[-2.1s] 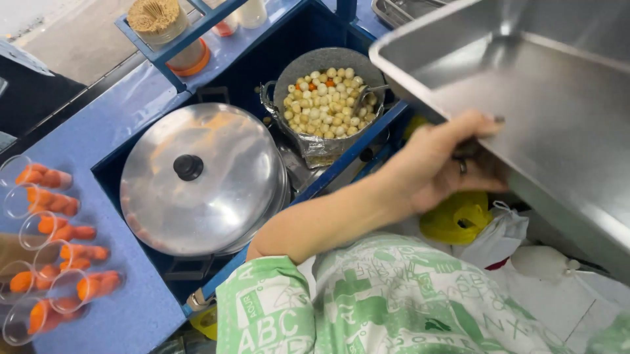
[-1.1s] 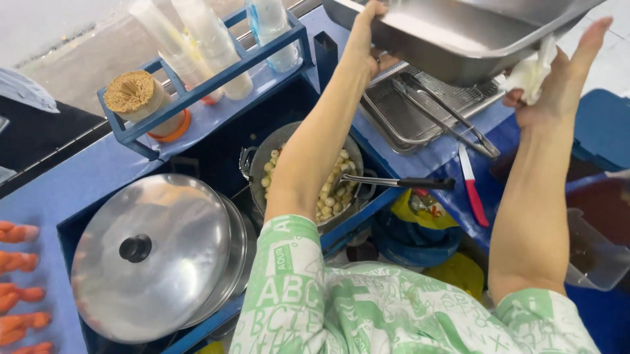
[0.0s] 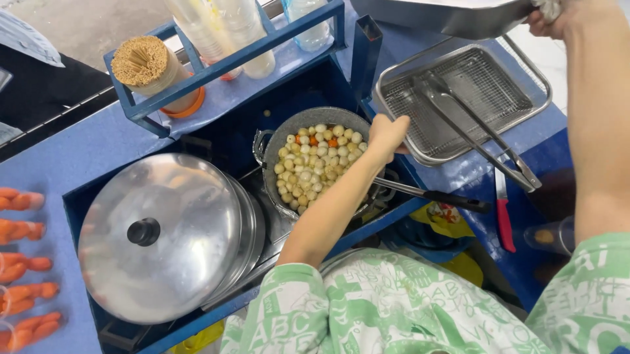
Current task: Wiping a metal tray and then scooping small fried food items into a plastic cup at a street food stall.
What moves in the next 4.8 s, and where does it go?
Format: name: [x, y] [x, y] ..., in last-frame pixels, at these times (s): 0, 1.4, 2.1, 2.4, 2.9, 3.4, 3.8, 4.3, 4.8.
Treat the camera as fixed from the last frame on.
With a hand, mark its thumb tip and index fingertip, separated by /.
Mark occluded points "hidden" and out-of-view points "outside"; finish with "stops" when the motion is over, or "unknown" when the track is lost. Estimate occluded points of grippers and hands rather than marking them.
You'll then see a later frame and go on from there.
deep steel tray: [448, 14] [458, 93] stops
wire mesh basket: [463, 100] [394, 94] [470, 47] [462, 49] [458, 93] stops
metal tongs: [477, 130] [395, 142] [565, 106] [550, 116] [522, 134] [481, 133] [472, 130] [463, 122] [463, 122]
white tissue: [547, 10] [523, 188] [623, 154] [597, 151] [564, 164] [522, 165] [522, 197] [512, 213] [538, 170]
red-handled knife: [503, 208] [503, 208] [503, 208] [503, 208] [503, 208] [503, 208] [503, 208] [509, 222] [524, 159]
left hand: [408, 122]/[389, 122] [292, 128]/[296, 119] outside [75, 200]/[78, 182] [433, 20]/[435, 14] [429, 92]/[441, 77] [433, 142]/[429, 119] [433, 151]/[431, 133] [430, 151]/[432, 133]
right hand: outside [482, 197]/[534, 120] [596, 120]/[605, 119] [578, 129]/[587, 125] [550, 150]/[560, 142] [505, 157]/[510, 148] [522, 196]/[525, 182] [503, 225]/[516, 216] [554, 186]/[554, 189]

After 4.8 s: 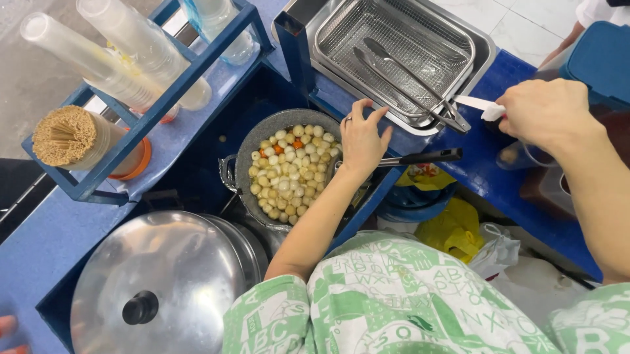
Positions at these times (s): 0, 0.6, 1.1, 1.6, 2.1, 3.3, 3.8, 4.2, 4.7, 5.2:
white tissue: [490, 110] [482, 96] [453, 101] [510, 70] [464, 215] [473, 125] [532, 263] [583, 226] [566, 237] [585, 226]
red-handled knife: [474, 103] [465, 98] [459, 109] [467, 107] [473, 108] stops
clear plastic cup with a fried ball: [527, 154] [527, 154] [527, 154] [527, 154] [527, 154] [527, 154] [527, 154] [527, 154] [516, 136] [502, 135]
left hand: [389, 127]/[385, 109] [390, 129]/[385, 110] [385, 125]/[383, 107] [391, 132]/[385, 107] [459, 209]/[467, 204] [493, 148]/[472, 128] [522, 268]/[529, 248] [530, 181]/[511, 138] [517, 154]/[499, 124] [557, 224]/[556, 186]
right hand: [510, 120]/[510, 122] [502, 105]/[500, 99] [461, 109]/[454, 95] [483, 83]/[501, 42] [464, 208]/[471, 209] [562, 286]/[552, 281] [532, 269]/[536, 252] [587, 237]/[584, 228] [572, 242]/[571, 236] [599, 235]/[593, 221]

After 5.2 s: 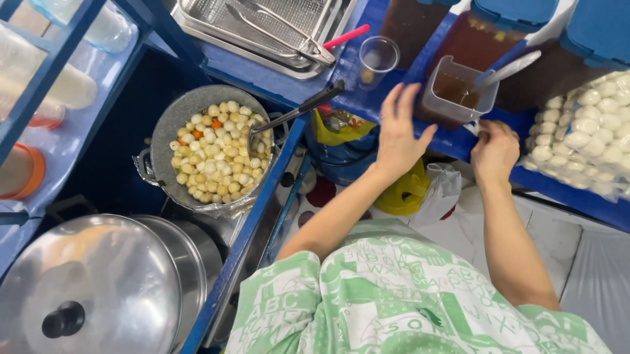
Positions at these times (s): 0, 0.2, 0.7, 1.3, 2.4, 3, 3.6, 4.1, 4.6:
white tissue: [474, 128] [475, 124] [473, 107] [442, 122] [486, 128] [479, 113] [462, 123] [463, 134] [470, 127]
clear plastic cup with a fried ball: [376, 60] [376, 60] [376, 60] [376, 60] [376, 60] [376, 60] [408, 62] [398, 76] [398, 76]
clear sauce container with spoon: [456, 93] [458, 89] [421, 107] [362, 153] [449, 97] [445, 93] [445, 93] [440, 95] [434, 100]
left hand: [432, 126]/[416, 87] [434, 97]/[438, 95] [397, 116]/[397, 119] [333, 170]/[333, 177] [424, 100]/[427, 101] [384, 95]/[357, 69] [408, 92]/[383, 52] [455, 127]/[409, 86] [441, 134]/[401, 98]
right hand: [485, 133]/[479, 122] [491, 134]/[478, 117] [489, 118]/[478, 102] [450, 130]/[446, 123] [493, 136]/[487, 127] [485, 117]/[479, 110] [462, 124]/[460, 119] [476, 141]/[464, 135] [481, 138]/[472, 128]

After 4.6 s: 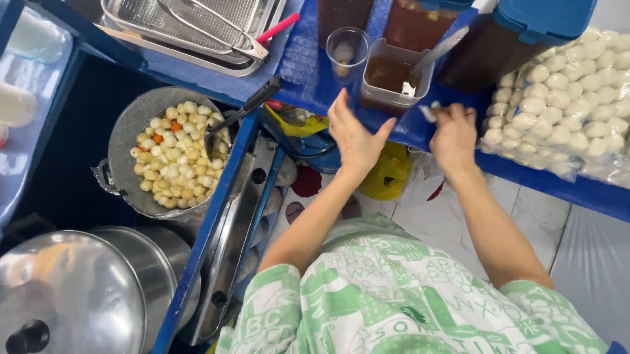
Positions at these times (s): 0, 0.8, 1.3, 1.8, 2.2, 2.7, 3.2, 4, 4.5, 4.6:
white tissue: [429, 112] [352, 211] [295, 253] [295, 281] [332, 179] hidden hidden hidden hidden hidden
black-handled metal ladle: [241, 113] [241, 113] [241, 113] [241, 113] [241, 113] [241, 113] [241, 113] [216, 106] [139, 179] [149, 179]
left hand: [391, 124]/[343, 90] [342, 212]/[345, 205] [296, 258]/[291, 247] [289, 280]/[293, 278] [266, 294]/[255, 277] [293, 337]/[289, 335] [268, 318]/[268, 313] [140, 270]/[133, 266] [130, 264]/[130, 263] [142, 261]/[136, 263]
right hand: [441, 123]/[431, 113] [354, 212]/[354, 205] [305, 249]/[298, 246] [295, 274]/[293, 270] [334, 171]/[339, 175] [324, 146]/[328, 126] [240, 160]/[236, 163] [254, 87]/[232, 79] [172, 165]/[164, 165] [181, 162]/[169, 161]

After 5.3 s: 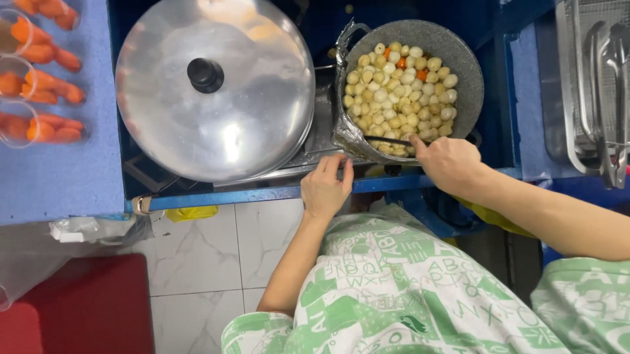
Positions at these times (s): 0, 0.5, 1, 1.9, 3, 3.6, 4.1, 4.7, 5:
black-handled metal ladle: [389, 141] [385, 132] [440, 111] [396, 123] [506, 149] [418, 137] [453, 113] [450, 132] [487, 111]
right hand: [432, 156]/[415, 137] [441, 154]/[416, 124] [512, 134]/[484, 105] [446, 141]/[423, 116] [561, 172]/[548, 149] [455, 157]/[445, 144] [490, 144]/[483, 131] [485, 166]/[481, 154] [520, 149]/[516, 135]

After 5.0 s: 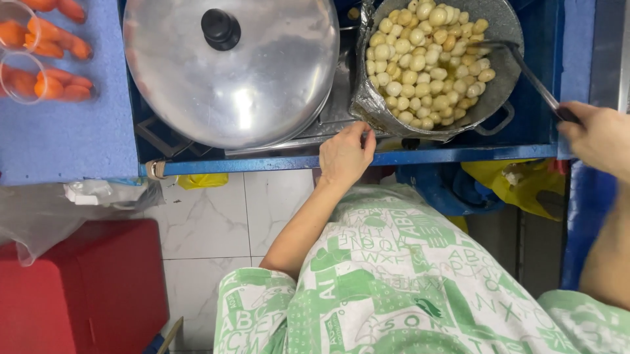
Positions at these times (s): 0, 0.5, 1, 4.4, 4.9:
metal tongs: hidden hidden outside [598, 179] [495, 50]
black-handled metal ladle: [532, 79] [520, 91] [540, 113] stops
empty clear plastic cup: hidden hidden hidden [342, 79] [402, 67]
left hand: [372, 132]/[367, 132] [371, 133]/[367, 133] [371, 135]/[368, 134] [362, 101]/[352, 69] [419, 93]/[399, 64]
right hand: [562, 123]/[559, 108] [553, 137]/[549, 118] [562, 138]/[578, 114] outside/[600, 137] [502, 72]/[527, 61]

